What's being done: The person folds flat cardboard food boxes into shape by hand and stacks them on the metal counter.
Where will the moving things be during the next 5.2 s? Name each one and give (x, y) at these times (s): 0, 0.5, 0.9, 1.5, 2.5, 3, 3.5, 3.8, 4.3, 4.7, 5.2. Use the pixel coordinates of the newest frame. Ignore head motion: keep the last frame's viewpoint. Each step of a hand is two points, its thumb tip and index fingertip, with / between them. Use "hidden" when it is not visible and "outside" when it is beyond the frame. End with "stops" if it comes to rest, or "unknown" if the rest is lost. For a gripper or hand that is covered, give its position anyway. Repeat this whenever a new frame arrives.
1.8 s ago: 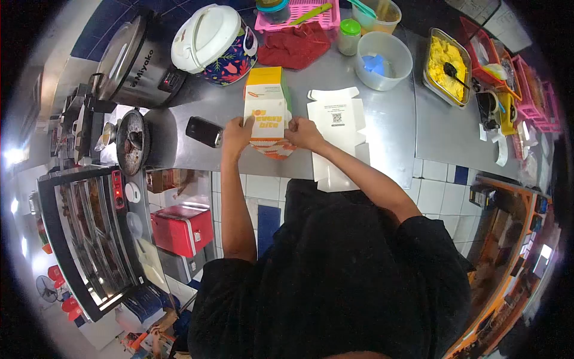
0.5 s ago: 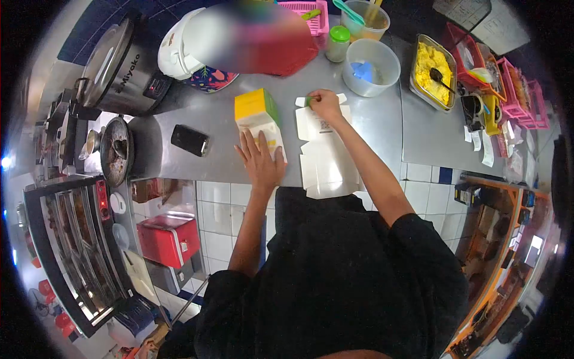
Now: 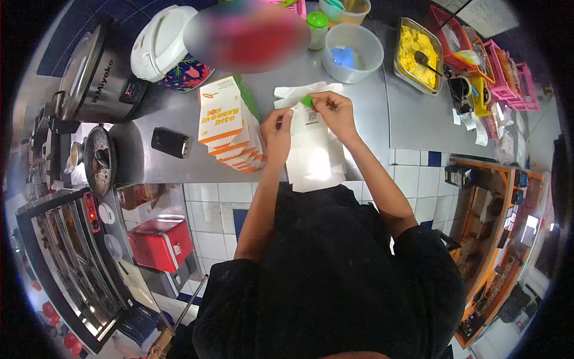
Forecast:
stack of folded printed food boxes: (231, 124) (231, 124) (231, 124) (245, 121) (243, 120) (245, 115) (244, 114) stops
printed cardboard food box blank: (316, 144) (318, 149) (319, 153) (316, 136) (314, 126) stops
left hand: (290, 112)/(291, 112) (295, 111)/(298, 112) (302, 119)/(302, 111) (252, 137)/(232, 110) (252, 154)/(247, 134) (256, 159)/(256, 142) (256, 161)/(259, 144) stops
right hand: (315, 101)/(310, 96) (308, 115)/(307, 109) (308, 116)/(305, 110) (315, 96)/(316, 102) (266, 150)/(263, 150) (274, 154)/(266, 149) (274, 157)/(266, 150) (274, 155)/(265, 151) (274, 160)/(263, 152) stops

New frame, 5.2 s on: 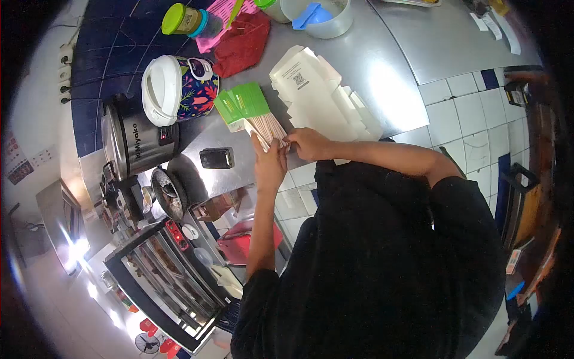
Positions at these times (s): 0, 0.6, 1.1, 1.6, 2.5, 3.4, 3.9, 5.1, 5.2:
stack of folded printed food boxes: (249, 113) (250, 112) (233, 113) (229, 123) stops
printed cardboard food box blank: (318, 99) (318, 99) (311, 99) (342, 83) (283, 127) stops
pile of flat cardboard box blanks: (336, 116) (336, 116) (336, 116) (330, 104) (323, 113) stops
left hand: (282, 150)/(277, 140) (285, 149)/(282, 139) (277, 147)/(263, 134) (320, 127)/(308, 127) (293, 103)/(294, 103) (291, 94)/(296, 98) (292, 96)/(295, 99) (287, 98)/(286, 97) (285, 99)/(283, 97)
right hand: (298, 146)/(288, 143) (296, 144)/(292, 138) (311, 123)/(315, 114) (354, 110)/(359, 104) (300, 97)/(302, 89) (300, 99)/(301, 91) (301, 97)/(302, 90) stops

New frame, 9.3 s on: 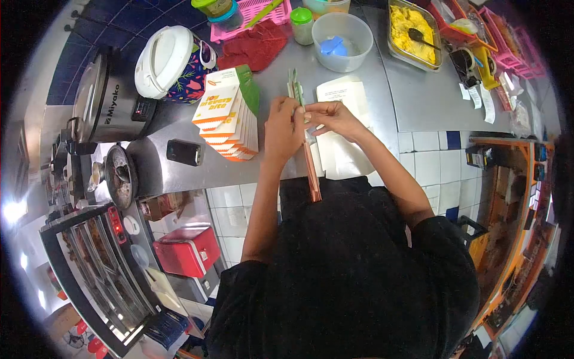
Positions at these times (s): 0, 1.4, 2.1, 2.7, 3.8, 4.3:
printed cardboard food box blank: (347, 127) (347, 127) (349, 128) (348, 103) hidden hidden
pile of flat cardboard box blanks: (307, 136) (307, 136) (297, 135) (305, 152) stops
left hand: (299, 110)/(298, 107) (298, 111)/(297, 106) (268, 117)/(264, 100) (312, 104)/(311, 91) (249, 99)/(248, 83) (265, 91)/(256, 75)
right hand: (307, 116)/(302, 111) (307, 115)/(302, 112) (324, 108)/(332, 102) (320, 128)/(319, 118) (298, 91)/(290, 79) (286, 83)/(284, 75)

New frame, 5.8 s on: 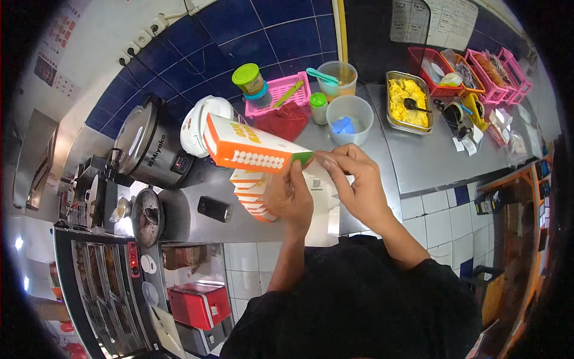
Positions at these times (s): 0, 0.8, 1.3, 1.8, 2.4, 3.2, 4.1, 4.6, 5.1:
printed cardboard food box blank: (262, 151) (264, 158) (236, 168) (165, 222) (171, 218) (301, 197) (302, 199) (303, 193) (338, 188)
left hand: (296, 165)/(295, 155) (307, 169)/(305, 156) (278, 189)/(268, 177) (190, 263)/(180, 244) (176, 267)/(170, 265) (317, 214)/(321, 214) (328, 211)/(331, 207) (332, 208)/(334, 204) (307, 195)/(301, 192)
right hand: (328, 167)/(326, 160) (320, 165)/(321, 163) (287, 174)/(285, 177) (204, 244)/(201, 232) (181, 246)/(182, 254) (334, 210)/(333, 210) (339, 208)/(340, 206) (336, 207)/(336, 208) (356, 192)/(359, 195)

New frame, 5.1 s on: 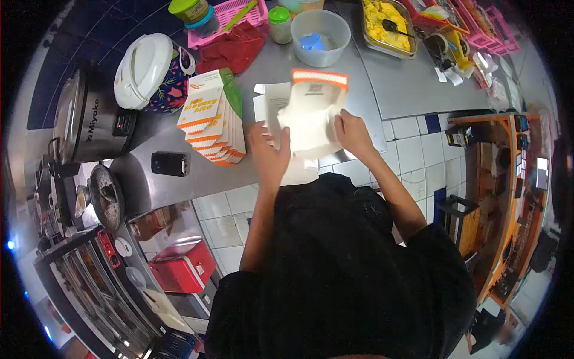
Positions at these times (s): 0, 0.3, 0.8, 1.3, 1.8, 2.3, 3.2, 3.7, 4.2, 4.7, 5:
printed cardboard food box blank: (314, 115) (303, 115) (303, 117) (314, 108) (336, 103) (341, 110) (303, 124) (326, 151) (329, 130) (331, 122) (329, 117)
left hand: (279, 127)/(270, 124) (285, 136)/(283, 133) (284, 140)/(284, 137) (289, 139)/(288, 137) (291, 132)/(285, 130) (293, 138)/(290, 129) (252, 145)/(233, 146) (274, 141)/(269, 135) (282, 137)/(281, 132) stops
right hand: (336, 118)/(340, 121) (310, 135)/(324, 132) (302, 122)/(298, 119) (307, 120)/(304, 119) (307, 131)/(305, 116) (310, 133)/(309, 118) (296, 136)/(295, 125) (286, 129)/(285, 127) (297, 130)/(292, 126) (297, 136)/(290, 124) (293, 137)/(288, 125)

